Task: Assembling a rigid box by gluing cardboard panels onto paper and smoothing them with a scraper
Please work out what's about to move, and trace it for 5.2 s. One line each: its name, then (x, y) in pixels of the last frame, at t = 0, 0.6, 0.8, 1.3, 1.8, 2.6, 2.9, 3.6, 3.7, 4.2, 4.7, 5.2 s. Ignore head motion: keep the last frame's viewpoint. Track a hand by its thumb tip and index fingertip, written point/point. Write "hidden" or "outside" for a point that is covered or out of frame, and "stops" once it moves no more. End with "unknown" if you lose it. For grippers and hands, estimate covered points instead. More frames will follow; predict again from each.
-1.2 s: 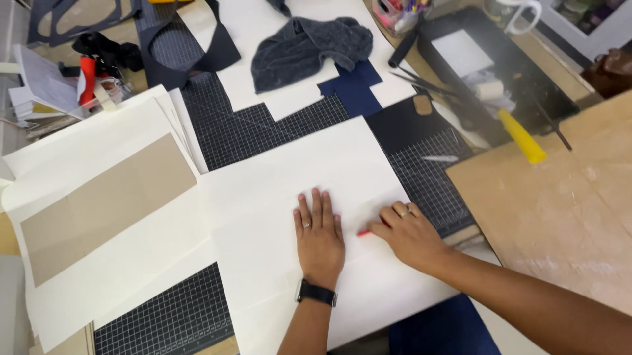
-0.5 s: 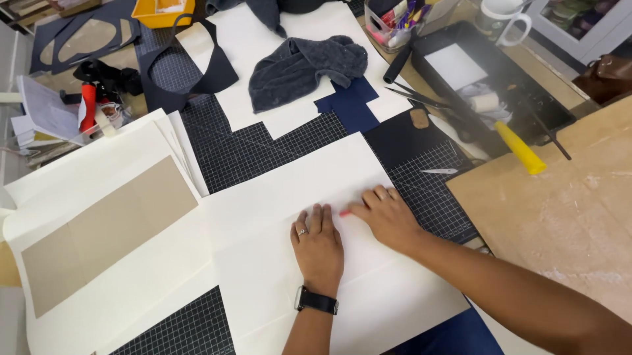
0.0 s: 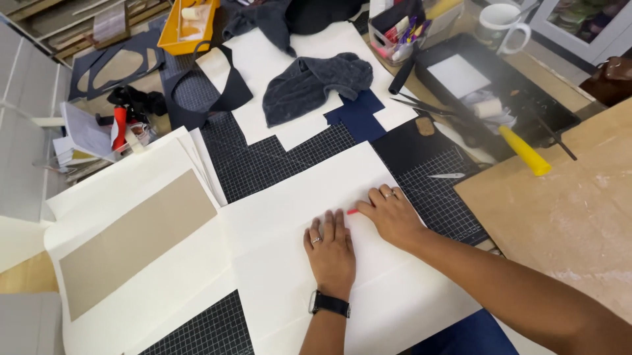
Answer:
red plastic scraper: (354, 211) (355, 215) (379, 253) (406, 250) (377, 184) (433, 229) (432, 231) (418, 213) (439, 240) (385, 205) (369, 206) (386, 257)
white paper-covered box panel sheet: (333, 261) (333, 261) (333, 261) (333, 261) (333, 261) (333, 261) (333, 261) (333, 261) (333, 261) (341, 272) stops
left hand: (346, 232)/(339, 212) (346, 231)/(339, 210) (347, 231)/(339, 211) (378, 231)/(362, 207) (381, 231)/(363, 206) (394, 220)/(371, 199) (392, 223)/(370, 200) (393, 221)/(371, 200) (396, 227)/(374, 203) (388, 257)/(371, 227) (366, 267)/(339, 233) (359, 250)/(347, 225)
right hand: (370, 209)/(360, 207) (372, 213)/(362, 212) (395, 251)/(386, 249) (432, 247)/(412, 243) (401, 180)/(384, 179) (435, 244)/(448, 242) (435, 245)/(448, 243) (421, 228)/(430, 227) (450, 253)/(454, 248) (406, 205)/(395, 200) (381, 206)/(380, 204) (414, 257)/(392, 250)

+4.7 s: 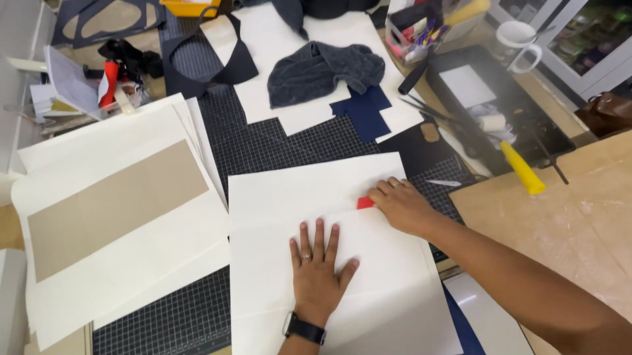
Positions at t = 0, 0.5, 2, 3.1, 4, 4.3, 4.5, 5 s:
red plastic scraper: (365, 202) (377, 254) (391, 259) (306, 152) (272, 215) (270, 215) (277, 226) (284, 169)
white paper-covered box panel sheet: (333, 264) (333, 264) (336, 253) (334, 245) stops
left hand: (357, 261)/(336, 224) (352, 244)/(344, 218) (323, 222)/(315, 199) (335, 225)/(315, 200) (352, 254)/(331, 231) (351, 255)/(330, 231) (352, 257)/(330, 230) (328, 240)/(313, 214)
right hand: (377, 203)/(376, 201) (404, 257)/(383, 247) (410, 261)/(396, 252) (319, 153)/(315, 149) (293, 210)/(277, 209) (292, 209)/(277, 209) (298, 220)/(282, 220) (292, 172)/(290, 164)

